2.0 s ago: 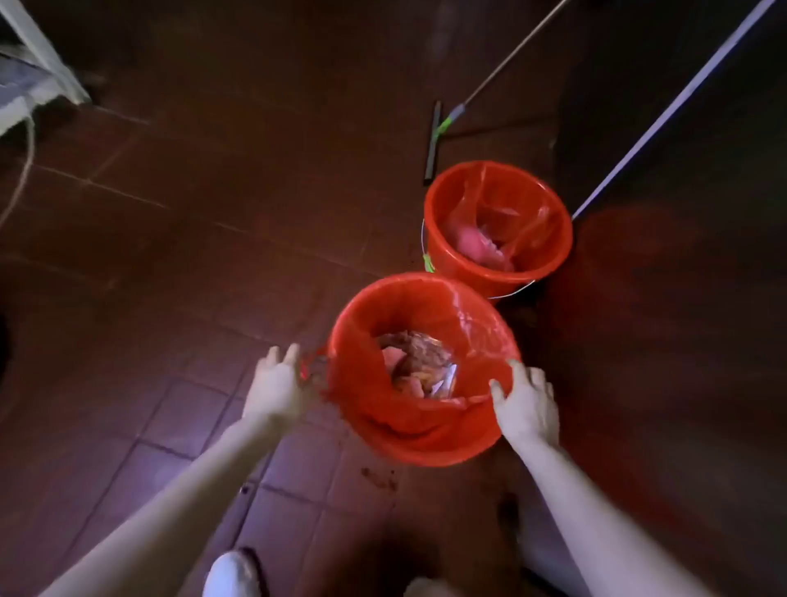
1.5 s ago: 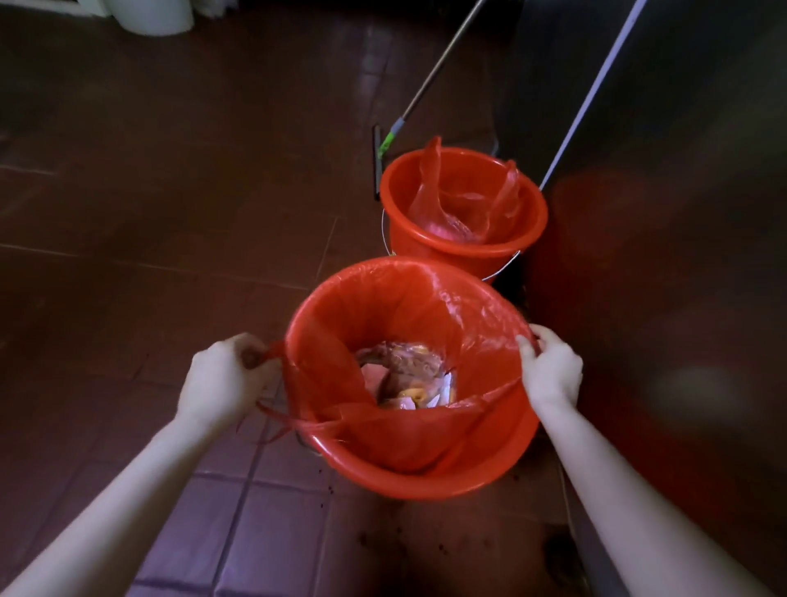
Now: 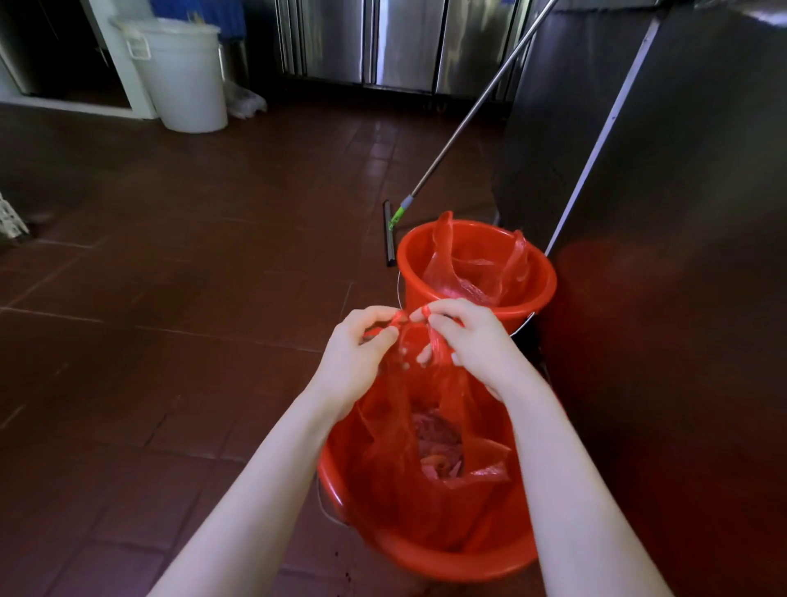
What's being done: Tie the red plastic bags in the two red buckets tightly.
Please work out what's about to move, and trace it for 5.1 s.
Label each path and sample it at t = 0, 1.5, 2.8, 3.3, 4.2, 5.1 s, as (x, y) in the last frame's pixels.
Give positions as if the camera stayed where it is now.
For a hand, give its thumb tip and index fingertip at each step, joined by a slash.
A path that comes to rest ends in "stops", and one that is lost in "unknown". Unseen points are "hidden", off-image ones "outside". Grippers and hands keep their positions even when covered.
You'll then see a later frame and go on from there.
red plastic bucket: (443, 462) (443, 462) (443, 462) (443, 462) (443, 462) (323, 385)
red plastic bag of scraps: (428, 443) (424, 457) (421, 460) (438, 472) (441, 469) (334, 405)
left hand: (392, 321)/(410, 312) (433, 376)/(413, 376) (381, 368)/(366, 374) (400, 370)/(397, 379) (394, 472)/(394, 452) (285, 467)/(297, 448)
right hand: (436, 312)/(414, 318) (425, 334)/(421, 339) (420, 389)/(432, 389) (445, 408)/(457, 406) (527, 459)/(523, 418) (429, 405)/(436, 378)

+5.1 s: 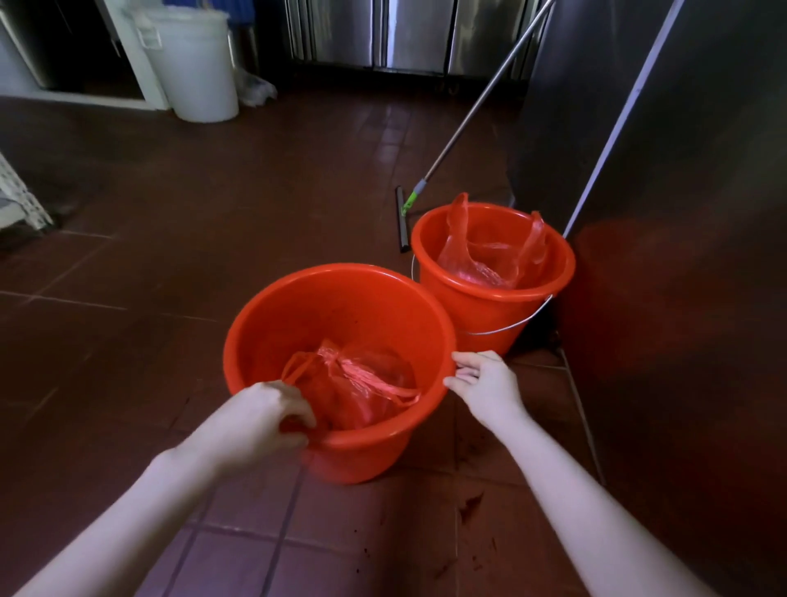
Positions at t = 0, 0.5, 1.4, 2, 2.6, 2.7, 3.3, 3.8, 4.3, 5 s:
red plastic bucket: (341, 366) (331, 314) (314, 284) stops
red plastic bucket: (492, 273) (488, 265) (504, 341) (465, 440) stops
red plastic bag of scraps: (353, 384) (349, 323) (335, 289) (326, 296) stops
red plastic bag with pink waste: (487, 259) (485, 249) (497, 326) (481, 452) (472, 463) (472, 467) (453, 469) (457, 473) (459, 472) (453, 462)
left hand: (307, 443)/(317, 426) (330, 354)/(334, 343) (403, 341)/(391, 323) (430, 358)/(412, 375) (430, 354)/(447, 365) (439, 365)/(455, 368) (443, 391)/(433, 391) (446, 394)/(436, 398) (445, 409)/(428, 401) (435, 380)/(419, 379)
right hand: (446, 385)/(453, 359) (476, 302)/(484, 273) (488, 415)/(478, 391) (512, 512)/(508, 468) (486, 351)/(470, 362) (474, 364)/(457, 369) (439, 399)/(437, 389) (449, 380)/(456, 385) (454, 415)/(443, 422) (447, 389)/(449, 388)

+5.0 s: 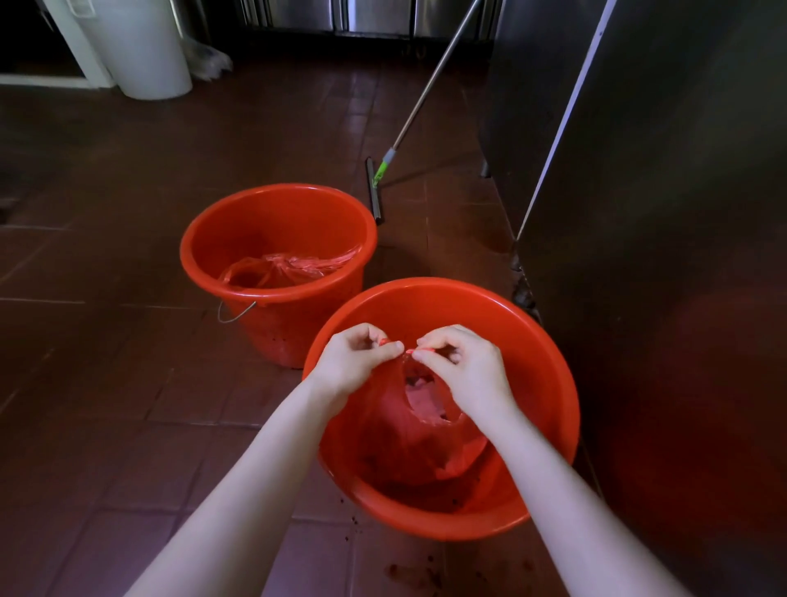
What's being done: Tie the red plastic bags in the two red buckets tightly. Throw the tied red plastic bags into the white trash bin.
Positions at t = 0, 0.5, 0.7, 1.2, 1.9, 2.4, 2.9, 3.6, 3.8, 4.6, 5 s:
red plastic bag of scraps: (285, 271) (285, 271) (285, 271) (285, 271) (285, 271) (285, 271) (300, 269) outside hidden hidden outside
red plastic bag with pink waste: (421, 425) (421, 419) (421, 420) (428, 429) (426, 436) (420, 420) (411, 403) (473, 62) hidden hidden outside
left hand: (404, 347)/(388, 347) (399, 335)/(390, 342) (392, 325)/(390, 336) (413, 341)/(398, 346) (378, 361)/(370, 352) (291, 257)/(288, 235) (276, 267)/(287, 261) outside outside unknown
right hand: (416, 355)/(418, 354) (424, 351)/(425, 353) (433, 355)/(437, 364) (436, 401)/(452, 395) (444, 405)/(447, 391) (419, 392)/(409, 362) (413, 397)/(406, 381) (472, 35)/(477, 33) outside unknown

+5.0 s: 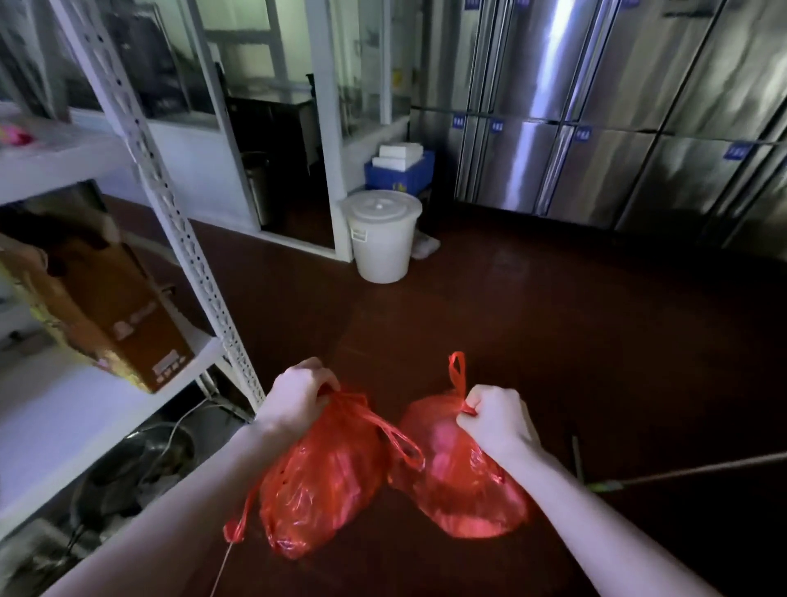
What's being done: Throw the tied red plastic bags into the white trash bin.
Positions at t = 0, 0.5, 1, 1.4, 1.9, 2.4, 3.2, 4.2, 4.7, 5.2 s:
red plastic bag of scraps: (322, 474) (347, 274) (398, 213) (422, 187) (436, 190) (442, 230) (437, 249) (423, 223) stops
red plastic bag with pink waste: (460, 468) (442, 327) (449, 255) (462, 223) (463, 215) (463, 248) (462, 265) hidden hidden hidden
round white trash bin lid: (382, 206) (382, 206) (382, 206) (382, 206) (382, 206) (382, 206) (382, 206) (382, 206) (382, 213) (352, 233)
left hand: (321, 400)/(336, 391) (356, 255)/(365, 255) (403, 205)/(406, 204) (424, 180)/(428, 180) (436, 184)/(438, 185) (439, 222)/(441, 222) (441, 241)/(438, 238) (373, 209)/(369, 206) (370, 214)/(364, 208) (359, 229)/(344, 227)
right hand: (461, 414)/(466, 411) (439, 263)/(442, 263) (452, 204)/(456, 202) (463, 179)/(465, 179) (466, 183)/(468, 180) (465, 222)/(466, 224) (458, 240)/(461, 242) (377, 201)/(375, 201) (376, 207)/(375, 206) (344, 213)/(343, 215)

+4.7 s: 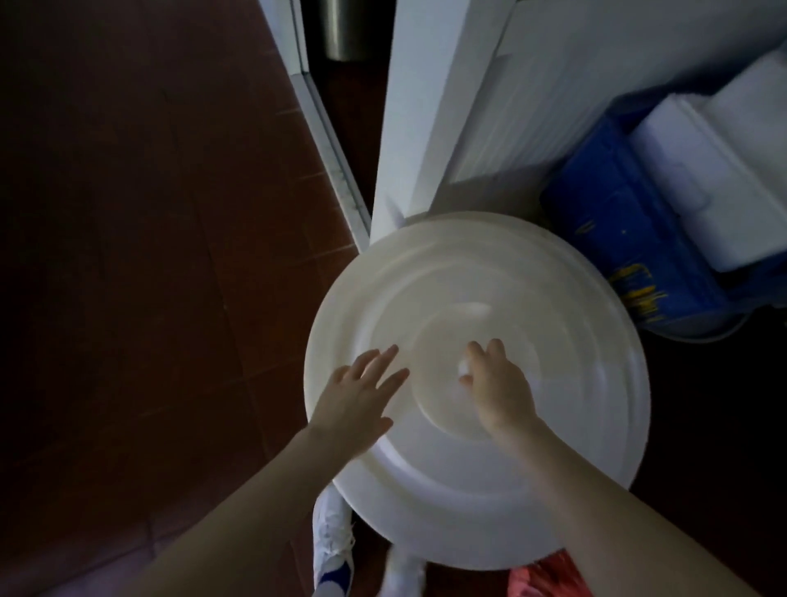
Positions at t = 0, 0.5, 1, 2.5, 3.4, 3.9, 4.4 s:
red plastic bag of scraps: (547, 579) (547, 579) (547, 579) (547, 579) (547, 579) outside outside
red plastic bag with pink waste: hidden hidden hidden (577, 594) (577, 594) outside outside
round white trash bin lid: (476, 388) (251, 459) (165, 518) (256, 438) stops
left hand: (395, 412)/(409, 358) outside/(132, 534) outside outside (545, 532)/(560, 490) unknown
right hand: (464, 373)/(471, 353) (204, 449)/(201, 440) (118, 519)/(113, 524) outside outside/(634, 592) outside outside

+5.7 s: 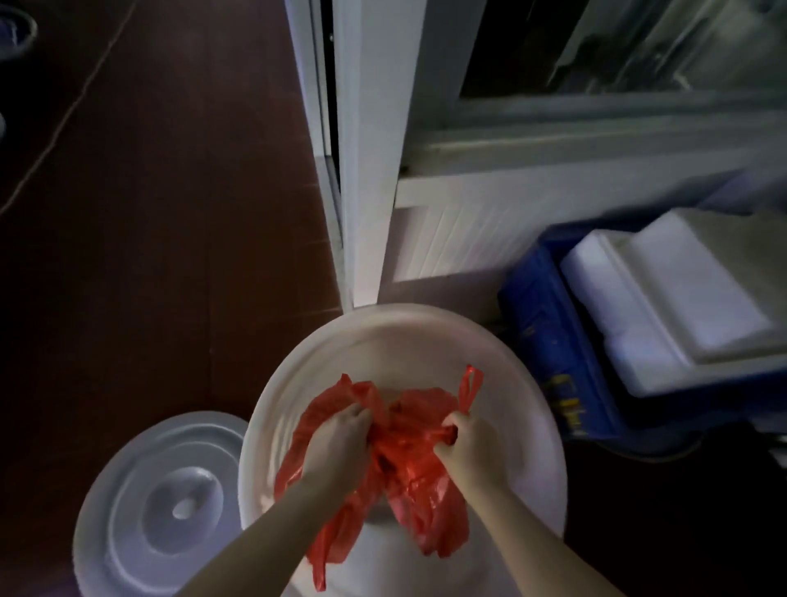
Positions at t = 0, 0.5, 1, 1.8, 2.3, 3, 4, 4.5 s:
red plastic bag of scraps: (334, 462) (364, 439) (349, 456) (349, 456) hidden hidden hidden hidden
red plastic bag with pink waste: (427, 468) (421, 452) (393, 474) hidden hidden hidden hidden hidden
round white trash bin lid: (178, 515) (178, 515) (178, 515) (178, 515) (178, 515) (151, 535) (385, 472) (426, 475)
left hand: (370, 438)/(380, 430) (364, 441)/(368, 432) (324, 453)/(329, 434) outside (144, 560)/(122, 543) outside/(38, 595) (271, 555)/(268, 500) (349, 533)/(348, 487)
right hand: (437, 441)/(438, 424) (438, 454)/(436, 441) (370, 445)/(365, 435) (67, 574)/(68, 546) (171, 526)/(160, 508) (110, 540)/(105, 533) (369, 475)/(354, 445) (430, 469)/(424, 447)

